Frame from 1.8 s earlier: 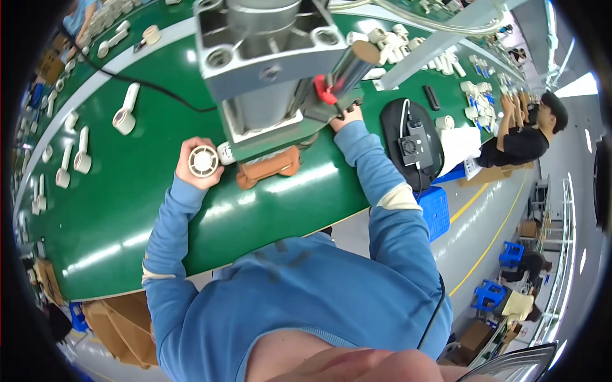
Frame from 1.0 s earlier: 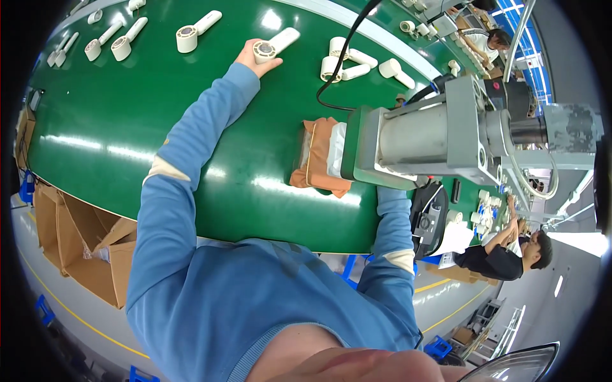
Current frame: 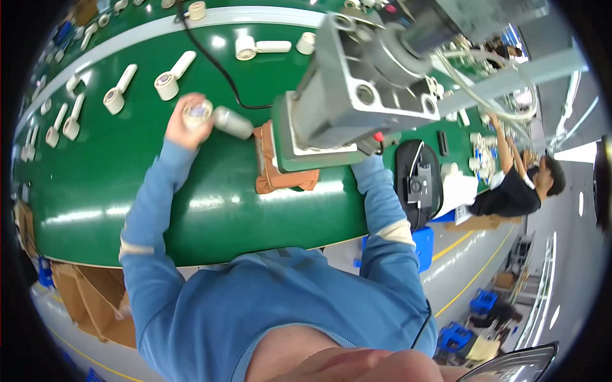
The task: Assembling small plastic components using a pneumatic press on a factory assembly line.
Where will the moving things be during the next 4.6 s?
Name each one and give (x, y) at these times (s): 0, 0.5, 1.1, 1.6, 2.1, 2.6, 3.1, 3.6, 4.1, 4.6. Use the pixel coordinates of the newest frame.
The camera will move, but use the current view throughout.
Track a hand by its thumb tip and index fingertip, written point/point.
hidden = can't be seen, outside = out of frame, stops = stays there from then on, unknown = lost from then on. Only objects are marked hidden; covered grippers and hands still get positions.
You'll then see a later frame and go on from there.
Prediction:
white handheld fan: (215, 117) (222, 151) (255, 156) (193, 69) (153, 77) (114, 90) stops
white handheld fan: (260, 47) (260, 47) (260, 47) (260, 47) (260, 47) (212, 39) (187, 102) (138, 79) stops
white handheld fan: hidden hidden hidden (272, 93) (272, 93) (272, 93) (272, 93) (272, 93) (261, 92) (194, 167)
left hand: (210, 123)/(199, 98) (209, 168)/(198, 131) (254, 172)/(251, 133) (201, 79)/(185, 65) (214, 23)/(196, 27) (212, 48)/(208, 32) (192, 119)/(174, 97) (250, 80)/(246, 56) (255, 95)/(255, 71) (185, 177)/(182, 154)
right hand: (356, 147)/(362, 136) (380, 128)/(368, 120) (384, 124)/(362, 111) (385, 131)/(368, 117) (397, 165)/(384, 154) (401, 152)/(386, 140) (363, 136)/(373, 121) (351, 149)/(371, 141) (357, 142)/(376, 132) (367, 130)/(371, 113)

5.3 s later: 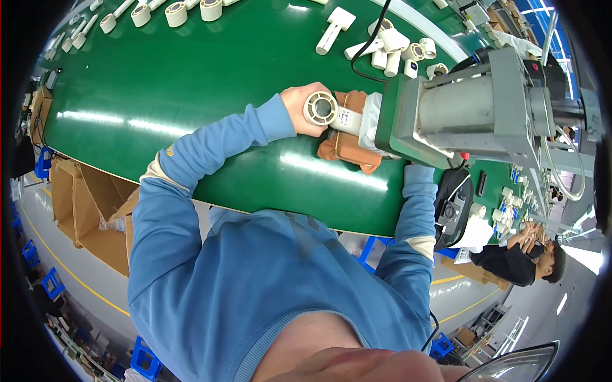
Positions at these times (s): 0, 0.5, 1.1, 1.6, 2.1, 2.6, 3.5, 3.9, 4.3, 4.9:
white handheld fan: (335, 114) (290, 31) hidden hidden outside stops
white handheld fan: (335, 30) (335, 30) (335, 30) (335, 30) (335, 30) (292, 20) (206, 95) stops
white handheld fan: (378, 44) (378, 44) (378, 44) (378, 44) (378, 44) (319, 25) (235, 85) stops
white handheld fan: hidden hidden (373, 39) (373, 39) (373, 39) (373, 39) (373, 39) (344, 23) (280, 12) (280, 12)
white handheld fan: hidden (395, 50) (395, 50) (395, 50) (395, 50) (395, 50) (395, 50) (395, 50) (372, 33) (305, 20)
white handheld fan: hidden hidden (417, 65) (417, 65) (417, 65) (417, 65) (417, 65) (417, 65) (417, 65) (374, 51)
left hand: (321, 126)/(329, 101) (284, 55)/(282, 31) outside outside (316, 41)/(309, 26) (290, 43)/(283, 27) (349, 54)/(337, 45) (331, 38)/(319, 32) (360, 46)/(351, 39) (380, 32)/(374, 30)
right hand: (408, 131)/(421, 122) (417, 138)/(434, 131) (415, 173)/(424, 157) (435, 178)/(427, 160) (436, 163)/(430, 151) (436, 162)/(428, 149) (430, 154)/(420, 138) (440, 153)/(429, 141) (439, 152)/(433, 139) (436, 161)/(432, 146)

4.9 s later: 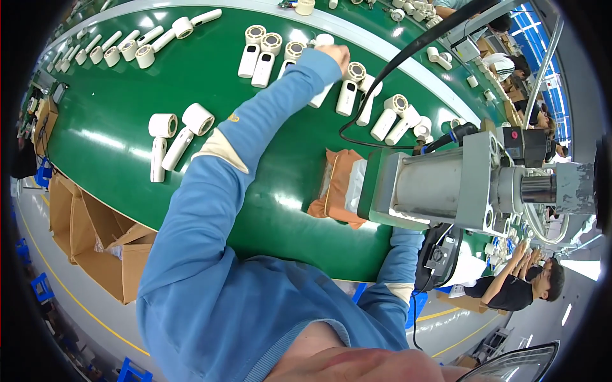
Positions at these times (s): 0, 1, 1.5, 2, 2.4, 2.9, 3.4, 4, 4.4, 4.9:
white handheld fan: (325, 86) (185, 76) stops
white handheld fan: (368, 99) (352, 88) (325, 100) stops
white handheld fan: (389, 117) (389, 117) (356, 100) (246, 189) (237, 183) (263, 193) (302, 199) (297, 144) (190, 47) (190, 47)
white handheld fan: (404, 124) (404, 124) (404, 124) (404, 124) (404, 124) (404, 124) (404, 124) (404, 124) (404, 124) (264, 89)
left hand: (347, 62)/(342, 60) (371, 123)/(363, 113) (350, 103)/(343, 96) (270, 168)/(277, 156) (226, 186)/(230, 159) (259, 189)/(258, 156) (306, 186)/(311, 157) (300, 145)/(302, 113) (320, 48)/(306, 26) (281, 93)/(276, 73)
right hand: (423, 204)/(418, 187) (434, 215)/(426, 198) (436, 184)/(425, 174) (425, 175)/(414, 171) (412, 160)/(403, 163) (409, 165)/(417, 164) (403, 179)/(409, 168) (429, 176)/(417, 160) (425, 188)/(416, 174) (420, 180)/(411, 166)

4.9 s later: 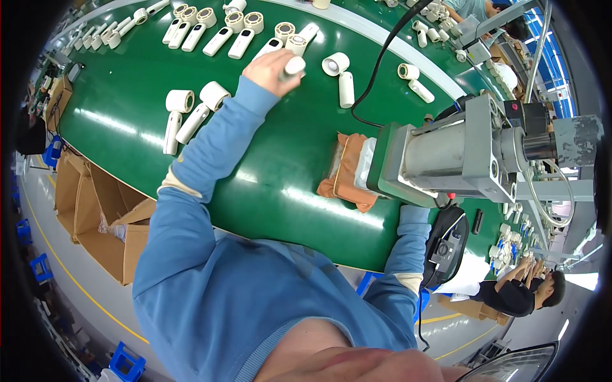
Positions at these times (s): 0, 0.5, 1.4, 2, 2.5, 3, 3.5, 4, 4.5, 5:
white handheld fan: (290, 69) (272, 158) (322, 163) (323, 157) (310, 56) (297, 55) stops
white handheld fan: (342, 78) (342, 78) (342, 78) (342, 78) (342, 78) (261, 48) (255, 163) (305, 168) (336, 163) (316, 59)
left hand: (301, 79)/(297, 60) (262, 165)/(265, 138) (314, 167)/(322, 138) (311, 166)/(321, 142) (311, 60)/(320, 53) (260, 37)/(259, 27) (241, 169)/(242, 142) (288, 170)/(285, 134) (327, 177)/(330, 144) (321, 81)/(309, 60)
right hand: (428, 174)/(419, 159) (408, 167)/(423, 154) (410, 167)/(423, 157) (440, 175)/(428, 157) (423, 178)/(420, 161) (434, 167)/(425, 151) (434, 164)/(423, 154) (435, 164)/(425, 156) (432, 186)/(422, 175) (429, 198)/(419, 184)

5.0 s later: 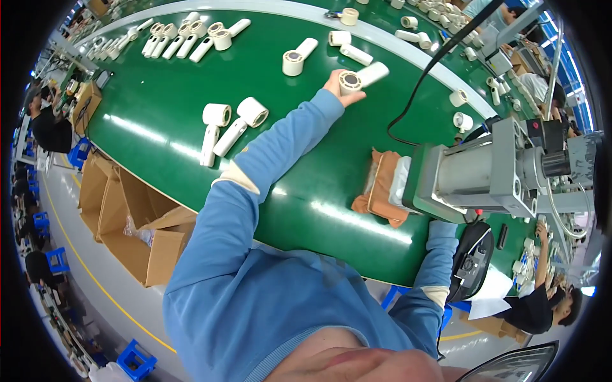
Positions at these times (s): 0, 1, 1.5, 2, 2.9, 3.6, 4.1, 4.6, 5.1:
white handheld fan: (362, 78) (253, 65) stops
white handheld fan: (349, 48) (359, 112) (344, 172) (345, 169) (377, 177) (353, 70) (309, 80) stops
white handheld fan: hidden hidden hidden hidden hidden (455, 136) (453, 132) (393, 112) (331, 164)
left hand: (363, 99)/(351, 78) (367, 103)/(369, 87) (367, 158)/(364, 138) (332, 187)/(330, 162) (356, 184)/(371, 162) (348, 80)/(339, 65) (427, 130)/(431, 119) (414, 89)/(415, 89) (324, 165)/(335, 146)
right hand: (459, 218)/(450, 204) (451, 198)/(467, 194) (450, 186)/(454, 183) (447, 181)/(456, 180) (440, 195)/(447, 189) (459, 215)/(454, 200) (465, 227)/(457, 211) (449, 189)/(461, 180) (450, 184)/(457, 179)

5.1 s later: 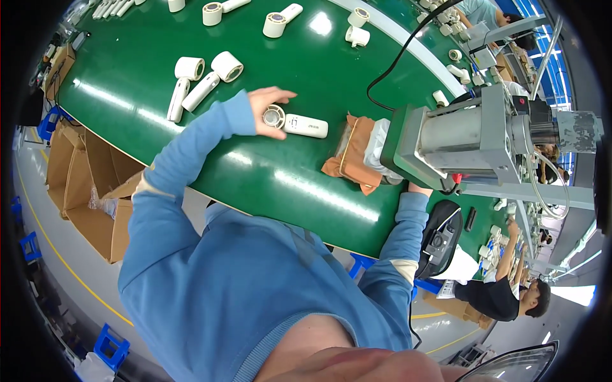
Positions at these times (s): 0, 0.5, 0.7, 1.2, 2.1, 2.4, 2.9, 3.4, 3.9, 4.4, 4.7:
white handheld fan: (213, 80) (213, 80) (213, 80) (213, 80) (214, 79) (224, 109) (255, 124) (302, 125) (343, 134) (345, 71) (315, 25)
white handheld fan: (294, 122) (328, 135) (344, 135) (349, 127) (294, 31) stops
left hand: (287, 126)/(299, 106) (304, 141)/(316, 111) (322, 144)/(335, 116) (327, 139)/(343, 121) (199, 105)/(192, 90) (228, 84)/(222, 65) (247, 141)/(248, 103) (286, 133)/(287, 93) (333, 143)/(343, 104) (332, 89)/(338, 57) (323, 39)/(320, 17)
right hand: (418, 156)/(425, 152) (418, 161)/(426, 157) (420, 154)/(429, 151) (413, 162)/(422, 162) (416, 162)/(419, 155) (417, 170)/(424, 163) (417, 169)/(425, 163) (412, 156)/(420, 152) (413, 156)/(425, 152) (440, 169)/(431, 151) (436, 184)/(430, 166)

